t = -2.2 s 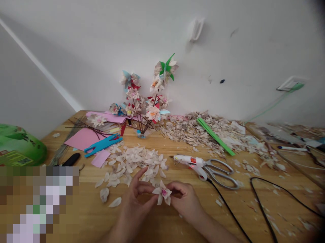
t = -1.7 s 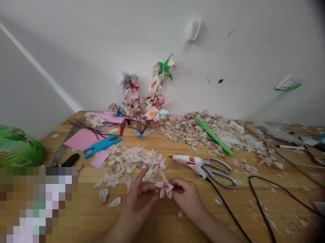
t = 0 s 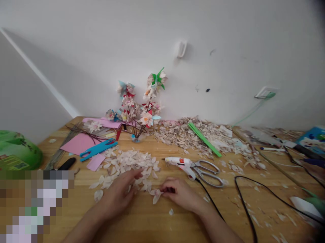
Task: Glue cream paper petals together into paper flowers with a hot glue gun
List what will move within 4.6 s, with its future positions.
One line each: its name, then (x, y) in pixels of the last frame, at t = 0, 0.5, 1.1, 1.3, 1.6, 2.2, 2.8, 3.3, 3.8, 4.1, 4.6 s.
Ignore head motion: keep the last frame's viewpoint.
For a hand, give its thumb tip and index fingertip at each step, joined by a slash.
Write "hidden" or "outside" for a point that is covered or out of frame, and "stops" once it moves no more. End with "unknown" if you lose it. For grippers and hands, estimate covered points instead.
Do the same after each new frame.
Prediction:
cream paper flower with pink center: (156, 195) (162, 203) stops
white hot glue gun: (181, 163) (181, 163) (181, 163) (181, 163) (181, 163) (181, 163) (181, 163) (181, 163) (181, 163) (180, 163) (183, 178)
left hand: (136, 186)/(145, 172) (136, 186)/(147, 171) (124, 177)/(127, 160) (131, 179)/(131, 162) (136, 173)/(136, 166) (139, 176)/(134, 164) (141, 176)/(138, 165) (142, 177)/(137, 165) (142, 178)/(137, 163) (143, 179)/(138, 164) (145, 179)/(138, 165)
right hand: (163, 194)/(159, 195) (174, 196)/(158, 190) (151, 189)/(142, 187) (148, 182)/(143, 176) (142, 171)/(146, 168) (145, 173)/(149, 168) (145, 172)/(150, 169) (149, 172)/(151, 171) (191, 179)/(195, 172) (178, 171)/(180, 170) (174, 185)/(172, 180)

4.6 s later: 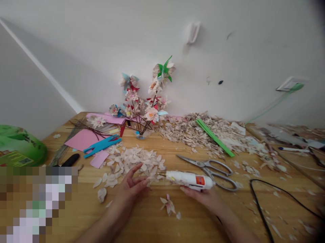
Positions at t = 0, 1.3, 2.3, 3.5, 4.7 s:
cream paper flower with pink center: (168, 205) (168, 205) (168, 205) (165, 196) (166, 183)
white hot glue gun: (193, 180) (188, 185) (194, 172) (191, 166) (191, 166)
cream paper petal: (152, 178) (152, 178) (149, 179) (148, 177) (158, 187)
left hand: (150, 179)/(142, 164) (150, 179)/(142, 163) (147, 178)/(142, 163) (144, 176)/(140, 163) (155, 186)/(151, 175)
right hand: (181, 187)/(179, 181) (177, 192)/(176, 188) (185, 176)/(183, 172) (172, 194)/(162, 175) (162, 190)/(170, 172)

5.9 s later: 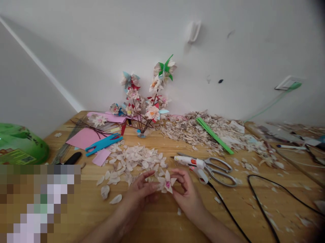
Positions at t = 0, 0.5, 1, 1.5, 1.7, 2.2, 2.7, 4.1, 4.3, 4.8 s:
cream paper flower with pink center: (167, 183) (168, 181) (167, 183) (166, 183) (167, 182) (167, 182) (166, 184) (165, 189) (165, 189) (165, 191)
left hand: (158, 183)/(155, 172) (152, 180)/(153, 169) (154, 182)/(155, 170) (154, 182)/(155, 170) (156, 184)/(153, 170) (161, 191)/(153, 168) (161, 190)/(153, 168) (156, 190)/(152, 167) (157, 189)/(152, 168) (159, 192)/(152, 166)
right hand: (169, 186)/(171, 172) (170, 185)/(173, 172) (169, 186)/(171, 174) (170, 187)/(171, 175) (169, 187)/(172, 174) (171, 189)/(173, 175) (170, 190)/(172, 176) (167, 193)/(171, 178) (167, 192)/(170, 178) (169, 194)/(169, 180)

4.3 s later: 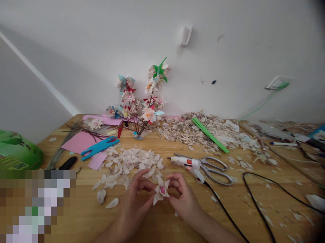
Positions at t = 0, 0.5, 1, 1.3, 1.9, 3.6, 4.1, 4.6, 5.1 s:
left hand: (153, 191)/(148, 170) (155, 194)/(149, 168) (154, 189)/(148, 167) (154, 191)/(154, 174) (155, 191)/(152, 173) (148, 179)/(153, 177) unknown

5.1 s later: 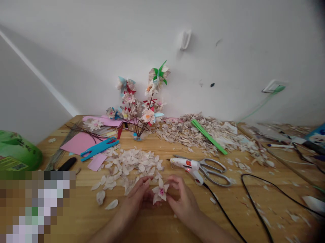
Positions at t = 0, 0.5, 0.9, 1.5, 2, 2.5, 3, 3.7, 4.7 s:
left hand: (148, 179)/(153, 178) (155, 195)/(153, 177) (156, 194)/(153, 176) (156, 191)/(150, 173) (156, 192)/(149, 175) (156, 193)/(150, 176) (159, 193)/(155, 180) (159, 194)/(157, 184) (154, 193)/(148, 173)
right hand: (168, 192)/(165, 180) (168, 192)/(167, 180) (168, 191)/(167, 179) (168, 191)/(167, 180) (169, 190)/(168, 179) (169, 192)/(168, 180) (168, 193)/(167, 182) (169, 195)/(166, 183) (169, 198)/(162, 186)

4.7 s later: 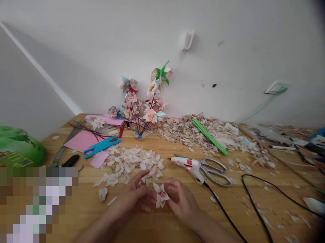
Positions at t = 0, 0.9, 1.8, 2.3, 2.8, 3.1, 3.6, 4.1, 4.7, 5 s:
cream paper flower with pink center: (161, 195) (160, 188) (159, 192) stops
white hot glue gun: (188, 164) (188, 164) (188, 164) (188, 164) (188, 164) (188, 164) (188, 165) (194, 163) (200, 161) (182, 175)
left hand: (155, 190)/(149, 171) (153, 180)/(144, 164) (134, 166)/(127, 158) (118, 159)/(113, 153) (133, 181)/(143, 169) (132, 181)/(143, 169) (129, 190)/(147, 168) (126, 189)/(143, 168) (135, 168)/(132, 155) (139, 171)/(135, 154)
right hand: (170, 196)/(163, 183) (167, 191)/(166, 176) (171, 198)/(163, 171) (172, 200)/(170, 167) (202, 190)/(199, 182) (187, 173)/(188, 162) (183, 170)/(182, 164) (186, 167)/(185, 162) (186, 166)/(183, 166) (171, 182)/(166, 174)

